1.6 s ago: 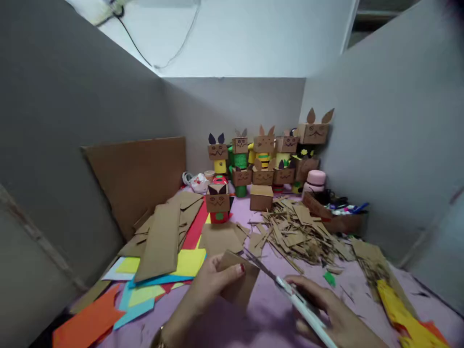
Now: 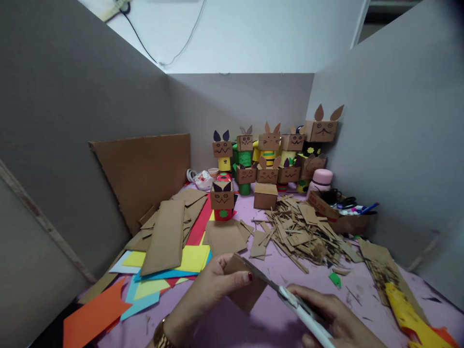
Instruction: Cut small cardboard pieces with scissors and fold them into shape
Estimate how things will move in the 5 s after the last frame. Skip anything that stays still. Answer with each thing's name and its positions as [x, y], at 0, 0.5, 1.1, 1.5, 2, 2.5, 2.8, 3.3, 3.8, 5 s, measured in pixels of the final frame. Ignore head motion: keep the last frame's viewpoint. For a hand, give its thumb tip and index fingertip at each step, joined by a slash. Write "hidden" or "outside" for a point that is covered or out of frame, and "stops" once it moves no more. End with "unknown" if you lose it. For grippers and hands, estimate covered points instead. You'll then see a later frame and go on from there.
white-handled scissors: [290, 298] [288, 297] [288, 298] [289, 298] [289, 295] [290, 296] [290, 296] [290, 297] [290, 297] [289, 288]
small cardboard square: [246, 284] [247, 287] [248, 288] [253, 292] [250, 289] [254, 291] [255, 292] [255, 293] [257, 293] [250, 287]
left hand: [255, 279]/[258, 273] [257, 282]/[260, 276] [260, 288]/[262, 284] [263, 295]/[266, 294] [260, 287]/[262, 284] [261, 288]/[262, 285] [263, 289]/[263, 284] [263, 292]/[262, 291] [265, 295]/[266, 290] [259, 275]/[254, 275]
right hand: [306, 345]/[288, 292] [298, 341]/[281, 300] [301, 339]/[280, 303] [297, 344]/[277, 296] [304, 334]/[282, 289] [302, 333]/[282, 293] [301, 333]/[283, 299] [299, 331]/[281, 299] [301, 330]/[282, 292] [298, 330]/[280, 286]

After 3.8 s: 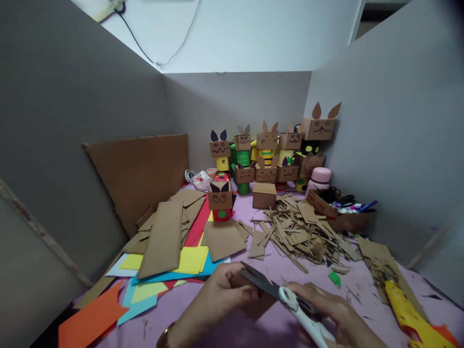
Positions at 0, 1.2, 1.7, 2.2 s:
left hand: [263, 297]/[264, 292] [257, 277]/[252, 276] [257, 280]/[257, 275] [257, 281]/[258, 277]

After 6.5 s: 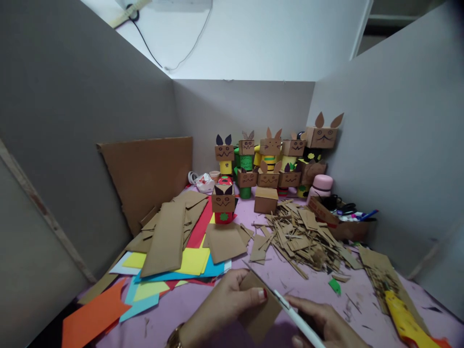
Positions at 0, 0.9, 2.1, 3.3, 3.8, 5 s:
white-handled scissors: [286, 306] hidden [286, 309] [322, 343] stops
small cardboard square: [260, 305] [281, 292] [229, 254] [263, 266] [269, 294] [266, 284]
left hand: [269, 295]/[265, 294] [269, 282]/[278, 274] [226, 268]/[215, 247] [260, 287]/[257, 269] [261, 289]/[260, 278] [258, 283]/[262, 277]

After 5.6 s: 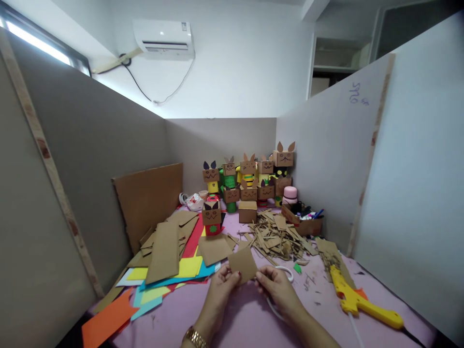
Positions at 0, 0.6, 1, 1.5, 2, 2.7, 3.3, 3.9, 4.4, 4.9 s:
small cardboard square: [242, 265] [241, 265] [246, 266] [248, 264] [259, 258] [252, 268] hidden hidden hidden hidden
larger cardboard rectangle: [215, 250] [215, 250] [215, 250] [217, 252] [241, 263] [244, 258] [248, 280] [253, 285] [253, 286] [250, 279]
left hand: [243, 271]/[245, 265] [250, 281]/[246, 265] [245, 274]/[246, 268] [215, 266]/[216, 254] [231, 279]/[242, 271] [242, 271]/[237, 254] [240, 279]/[238, 273] [233, 280]/[239, 280] [238, 278]/[242, 274] [235, 267]/[237, 259]
right hand: [254, 273]/[256, 280] [255, 272]/[255, 280] [256, 270]/[255, 278] [257, 269]/[258, 275] [266, 262]/[265, 265] [264, 262]/[258, 259] [260, 271]/[257, 270] [260, 269]/[252, 267] [260, 272]/[251, 269] [262, 265]/[254, 267]

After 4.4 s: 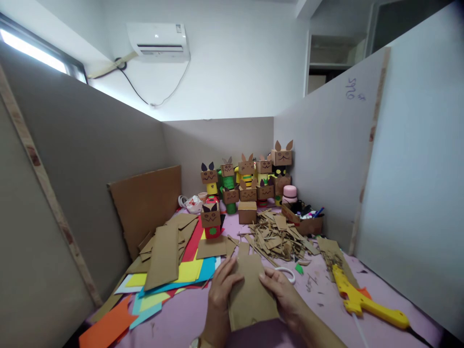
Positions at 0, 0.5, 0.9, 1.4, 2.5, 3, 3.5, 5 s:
small cardboard square: hidden hidden hidden hidden [248, 287] [251, 288] [251, 277] [252, 275]
larger cardboard rectangle: [252, 293] [248, 285] [252, 284] [257, 285] [256, 265] [256, 265] [251, 260] [252, 271]
left hand: [238, 282]/[242, 278] [235, 271]/[237, 262] [240, 274]/[242, 268] [244, 277]/[246, 268] [241, 273]/[247, 264] [243, 274]/[246, 268] [241, 279]/[237, 266] [244, 287]/[248, 278]
right hand: [260, 275]/[251, 273] [262, 268]/[255, 270] [255, 278]/[251, 266] [256, 281]/[252, 273] [259, 268]/[263, 276] [257, 270]/[260, 273] [265, 276]/[259, 274] [266, 268]/[262, 265]

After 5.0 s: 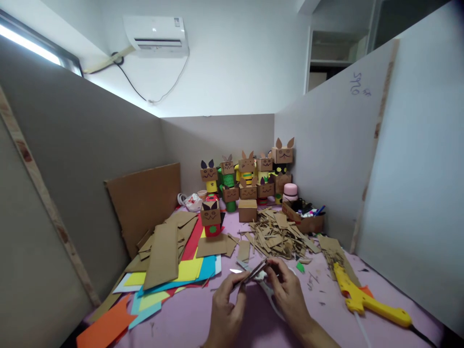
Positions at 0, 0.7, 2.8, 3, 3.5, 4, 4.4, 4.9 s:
small cardboard square: [254, 274] [254, 281] [250, 309] [247, 304] [242, 296] [244, 296] [231, 284] [249, 326]
larger cardboard rectangle: [254, 270] [253, 271] [251, 292] [248, 282] [241, 275] [244, 273] [262, 256] [262, 257]
left hand: [245, 286]/[250, 277] [250, 284]/[250, 285] [250, 311]/[251, 294] [246, 302]/[245, 287] [242, 292]/[241, 276] [241, 289]/[236, 268] [229, 279]/[227, 272] [246, 302]/[246, 289]
right hand: [268, 267]/[264, 263] [270, 266]/[274, 261] [261, 322]/[246, 293] [258, 311]/[247, 285] [260, 280]/[256, 286] [258, 285]/[247, 285] [272, 258]/[266, 257] [271, 258]/[266, 257]

